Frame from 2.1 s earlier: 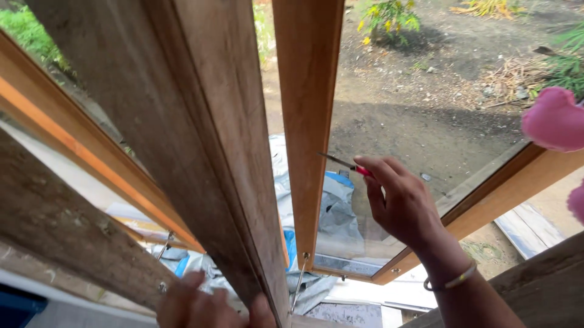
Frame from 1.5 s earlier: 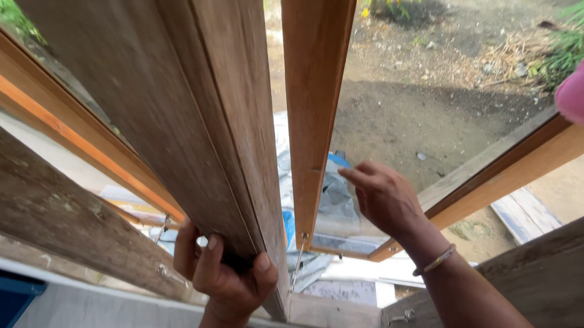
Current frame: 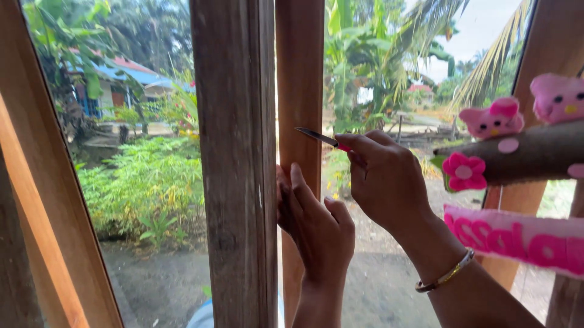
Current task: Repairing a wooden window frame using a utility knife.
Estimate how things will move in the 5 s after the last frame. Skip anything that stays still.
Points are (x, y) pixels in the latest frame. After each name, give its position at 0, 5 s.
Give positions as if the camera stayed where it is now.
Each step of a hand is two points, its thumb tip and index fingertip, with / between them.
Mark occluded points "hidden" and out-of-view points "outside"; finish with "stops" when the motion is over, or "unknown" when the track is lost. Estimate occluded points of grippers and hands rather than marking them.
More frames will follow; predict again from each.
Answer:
small knife with pink handle: (332, 142) outside
right hand: (354, 154)/(341, 138) outside

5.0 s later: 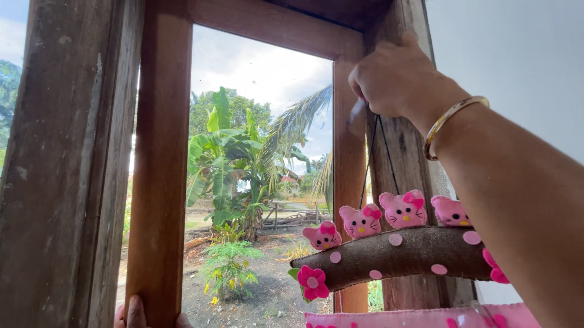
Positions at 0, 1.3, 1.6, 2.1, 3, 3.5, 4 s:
small knife with pink handle: (360, 105) (302, 80) (271, 119) (227, 254) (224, 276) stops
right hand: (379, 96)/(368, 101) (312, 88)/(321, 83) (280, 129)/(290, 128) (248, 267)/(242, 245) (252, 291)/(223, 271) (250, 292)/(219, 275) (249, 290)/(219, 275)

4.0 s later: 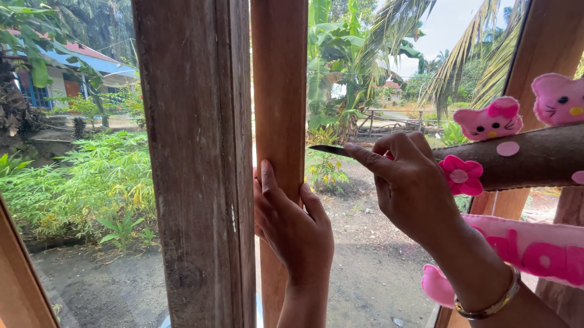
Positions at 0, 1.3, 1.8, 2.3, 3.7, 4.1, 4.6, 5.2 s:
small knife with pink handle: (348, 152) (346, 147) (346, 176) (389, 197) (464, 321) outside outside outside
left hand: (303, 187)/(263, 164) (298, 194)/(261, 162) (294, 203)/(260, 163) (291, 199)/(257, 159) (285, 204)/(261, 171) (278, 209)/(255, 175) (282, 213)/(261, 173) (462, 207)/(441, 152)
right hand: (373, 168)/(347, 147) (374, 160)/(344, 145) (375, 181)/(345, 169) (403, 217)/(395, 195) outside (443, 324)/(443, 318) (434, 319)/(431, 312) outside

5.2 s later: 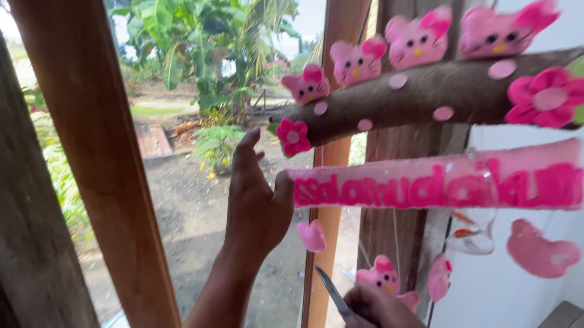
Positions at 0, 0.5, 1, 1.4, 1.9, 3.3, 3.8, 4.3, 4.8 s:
small knife with pink handle: (339, 302) outside outside outside outside outside outside outside (530, 33)
pink felt Hello Kitty hanging decoration: (424, 137) (424, 137) (404, 107) (384, 101) (392, 96) (379, 111) (378, 111) (382, 176) (509, 272)
left hand: (282, 174)/(259, 129) (300, 154)/(272, 137) (316, 155)/(279, 133) (310, 151)/(275, 132) (309, 150)/(282, 133) (297, 141)/(275, 127) (293, 137)/(274, 124) (294, 214)/(285, 186) (389, 300)/(388, 259)
right hand: (351, 314)/(347, 308) (510, 52)/(524, 45) outside outside outside outside outside (373, 15)/(386, 17) (502, 96)/(523, 96)

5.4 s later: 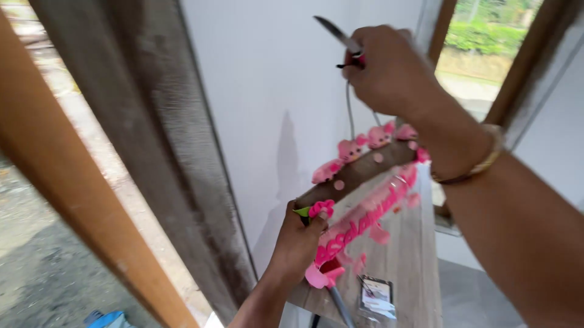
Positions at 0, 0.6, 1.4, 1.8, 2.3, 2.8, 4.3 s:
small knife with pink handle: (347, 43) (366, 144) (366, 213) (378, 156) (190, 97) outside outside
pink felt Hello Kitty hanging decoration: (360, 191) (388, 220) (350, 231) (413, 232) hidden hidden hidden
left hand: (325, 212)/(317, 201) (367, 241)/(361, 231) (338, 249)/(333, 248) (357, 226)/(360, 212) (190, 144)/(190, 107) outside outside
right hand: (346, 71)/(353, 65) (365, 153)/(367, 151) (359, 222)/(366, 217) (365, 174)/(371, 162) (206, 124)/(188, 72) (23, 33)/outside outside

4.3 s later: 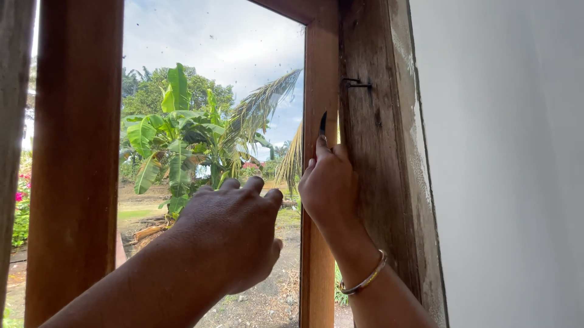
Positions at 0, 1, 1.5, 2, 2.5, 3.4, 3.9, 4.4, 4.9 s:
small knife with pink handle: (322, 135) (331, 120) (321, 119) (313, 119) (315, 120) (310, 134) (308, 127) stops
left hand: (276, 248)/(269, 204) (238, 164)/(260, 122) (243, 170)/(262, 123) (238, 175)/(261, 125) (246, 173)/(263, 125) (252, 172)/(265, 125) (247, 176)/(266, 126) stops
right hand: (314, 157)/(324, 137) (317, 141)/(323, 133) (307, 140)/(322, 120) (305, 144)/(316, 120) (307, 148)/(318, 123) (305, 165)/(313, 137) (300, 156)/(312, 131) stops

